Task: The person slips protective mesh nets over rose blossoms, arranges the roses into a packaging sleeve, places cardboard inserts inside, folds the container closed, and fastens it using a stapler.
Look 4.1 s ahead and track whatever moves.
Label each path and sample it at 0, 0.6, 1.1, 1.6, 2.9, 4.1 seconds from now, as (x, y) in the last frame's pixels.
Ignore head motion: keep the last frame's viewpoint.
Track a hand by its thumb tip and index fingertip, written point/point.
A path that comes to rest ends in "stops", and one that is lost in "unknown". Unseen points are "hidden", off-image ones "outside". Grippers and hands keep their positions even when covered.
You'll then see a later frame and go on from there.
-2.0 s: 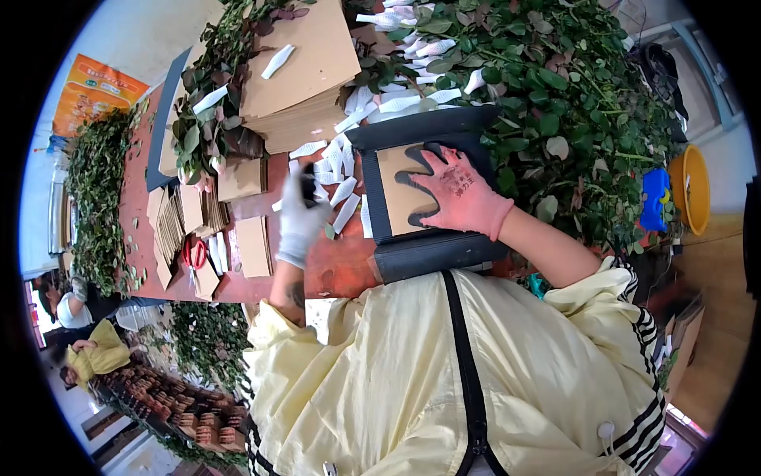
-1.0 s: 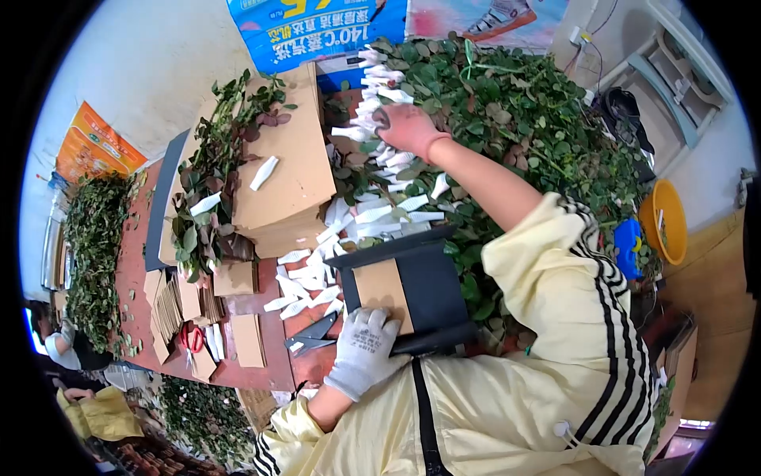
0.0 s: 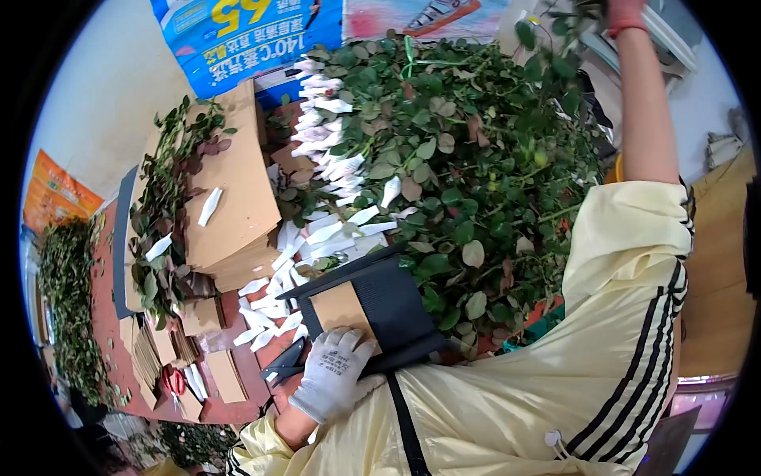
bunch of leafy roses with netted buds: (571, 30) (380, 115) (404, 78) (486, 129) (586, 26) (423, 108)
left hand: (381, 379)/(372, 342) (379, 374)/(368, 341) (367, 250)/(364, 240) (409, 196)/(399, 190) (354, 169)/(342, 162) (364, 167)/(368, 160)
right hand: outside (381, 114)/(371, 108) (417, 80)/(404, 70) (497, 125)/(480, 110) (556, 58)/(568, 31) (433, 112)/(409, 93)

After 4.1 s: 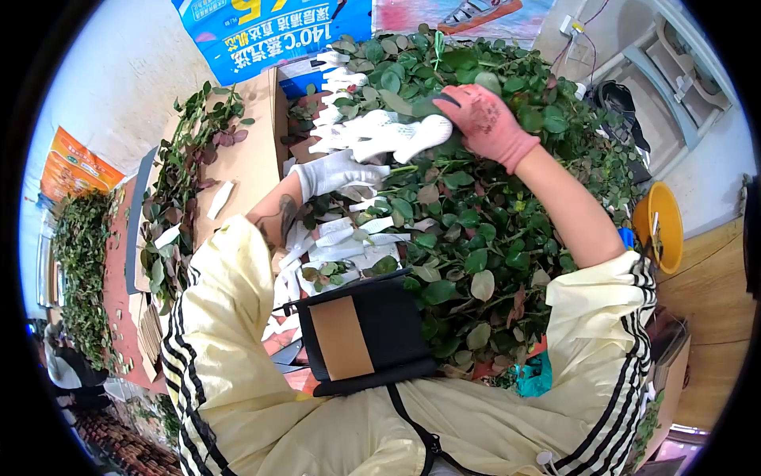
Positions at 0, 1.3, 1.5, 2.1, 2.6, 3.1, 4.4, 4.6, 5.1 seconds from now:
bunch of leafy roses with netted buds: (446, 119) (646, 76) (701, 96) (650, 56) (484, 369) (436, 461) (379, 447) (379, 450) (297, 414)
left hand: (377, 177)/(384, 168) (364, 209)/(374, 200) (365, 211)/(373, 199) (193, 305)/(188, 242) unknown
right hand: (458, 124)/(431, 100) (670, 66)/(671, 66) unknown

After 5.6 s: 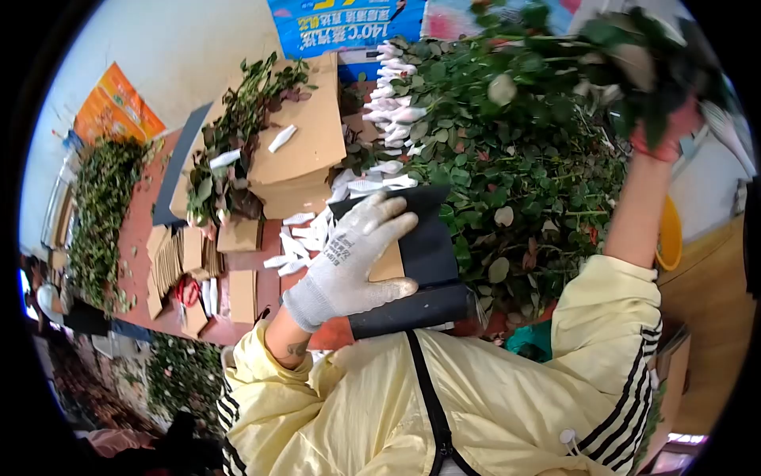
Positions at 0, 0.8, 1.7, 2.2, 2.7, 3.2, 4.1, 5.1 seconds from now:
bunch of leafy roses with netted buds: (624, 71) (602, 42) (489, 178) (421, 249) (418, 245) (420, 247) (410, 237) (410, 237)
open pink rose: hidden hidden hidden hidden (399, 276) (389, 285) (393, 289) (426, 277)
white mesh net: hidden hidden hidden (372, 275) (372, 275) (372, 275) (298, 274) hidden
left hand: (413, 290)/(410, 215) (385, 314)/(387, 281) (385, 317)/(382, 287) (356, 306)/(357, 272) (383, 253)/(382, 229) (372, 248)/(369, 223) (293, 279)/(290, 261) (401, 292)/(402, 254)
right hand: (588, 76)/(598, 60) (626, 34)/(635, 19) (477, 186)/(447, 165) (428, 281)/(417, 241) (420, 288)/(408, 259) (410, 287)/(393, 260) (425, 282)/(407, 265) (441, 278)/(422, 253)

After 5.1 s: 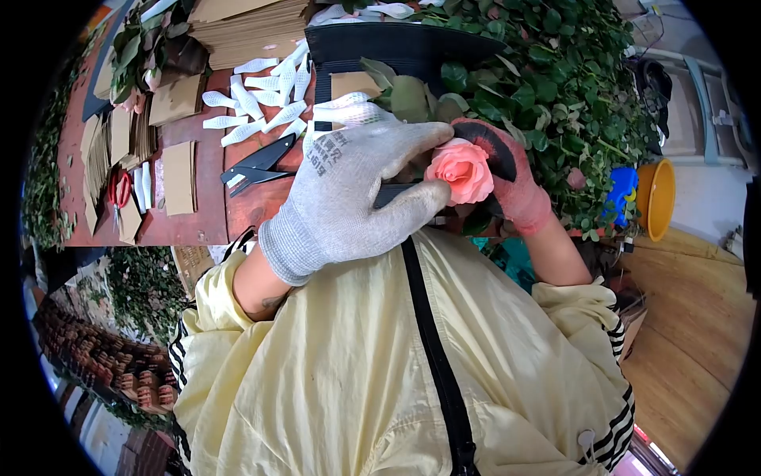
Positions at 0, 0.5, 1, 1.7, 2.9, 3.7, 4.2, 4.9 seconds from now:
open pink rose: (459, 171) (453, 170) (358, 159) (365, 154) (371, 155) (368, 160) (463, 168) (513, 195)
left hand: (429, 198)/(436, 129) (416, 157)/(421, 125) (332, 168)/(333, 133) (328, 131)/(319, 132) (324, 135)/(322, 135) (310, 123)/(309, 114) (369, 131)/(387, 110) (375, 141)/(399, 98)
right hand: (468, 171)/(447, 129) (467, 171)/(445, 124) (404, 172)/(395, 145) (410, 166)/(406, 139) (411, 168)/(406, 138) (408, 167)/(400, 147) (460, 171)/(451, 129) (513, 180)/(532, 138)

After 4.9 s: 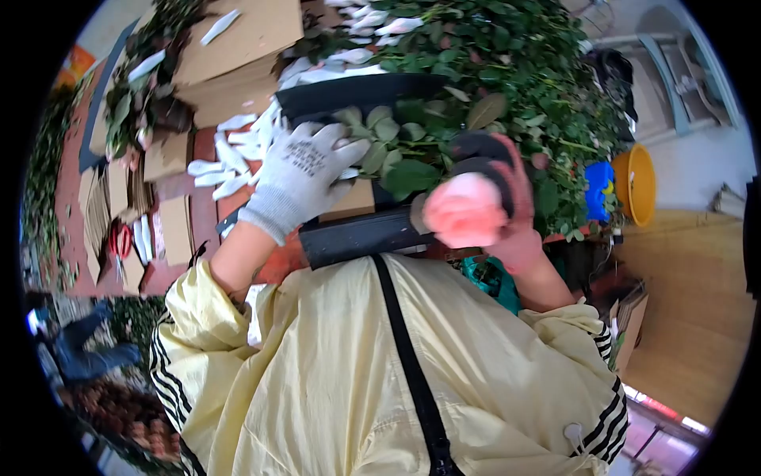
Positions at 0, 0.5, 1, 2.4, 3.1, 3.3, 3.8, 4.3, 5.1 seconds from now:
bunch of leafy roses with netted buds: (398, 143) (398, 143) (398, 143) (394, 158) (386, 152) (384, 156) (383, 155) (384, 162) (359, 162)
open pink rose: (466, 211) (712, 259) (722, 322) hidden hidden hidden hidden hidden hidden
white mesh net: hidden hidden hidden (351, 201) (333, 202) (277, 200) hidden hidden hidden
white mesh net: hidden hidden hidden (332, 171) (332, 171) (332, 171) (332, 171) (338, 185) (267, 173)
left hand: (344, 183)/(360, 142) (354, 181)/(368, 144) (357, 178)/(368, 142) (334, 210)/(341, 185) (311, 213)/(309, 207) (257, 207)/(256, 201) (342, 231)/(340, 205) (340, 221)/(331, 196) (240, 183)/(242, 172)
right hand: (465, 197)/(474, 157) (706, 237)/(709, 236) (733, 329)/(734, 326) (394, 208)/(388, 165) (378, 205)/(358, 178) (380, 204)/(361, 179) (377, 195)/(373, 173) (379, 191)/(360, 169) (375, 190)/(362, 169)

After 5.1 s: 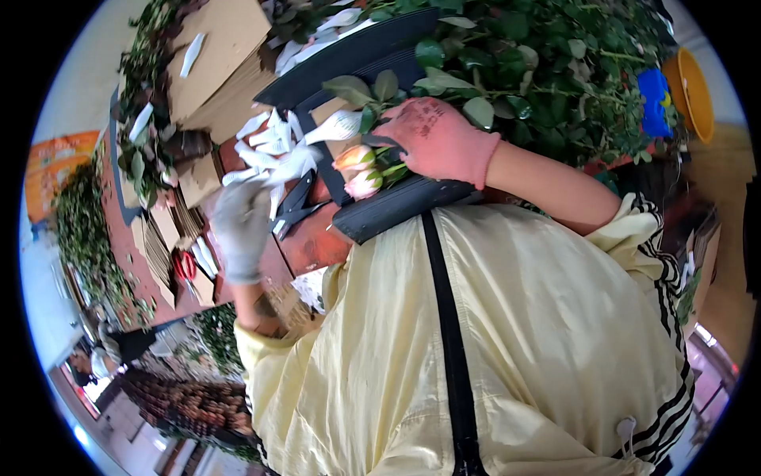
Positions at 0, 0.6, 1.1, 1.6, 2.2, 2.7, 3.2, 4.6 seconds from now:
left hand: (262, 191)/(261, 180) (348, 175)/(346, 150) (356, 160)/(352, 150) (351, 177)/(346, 155) (282, 168)/(280, 164) (296, 187)/(288, 164) (338, 180)/(340, 169) (278, 186)/(272, 170)

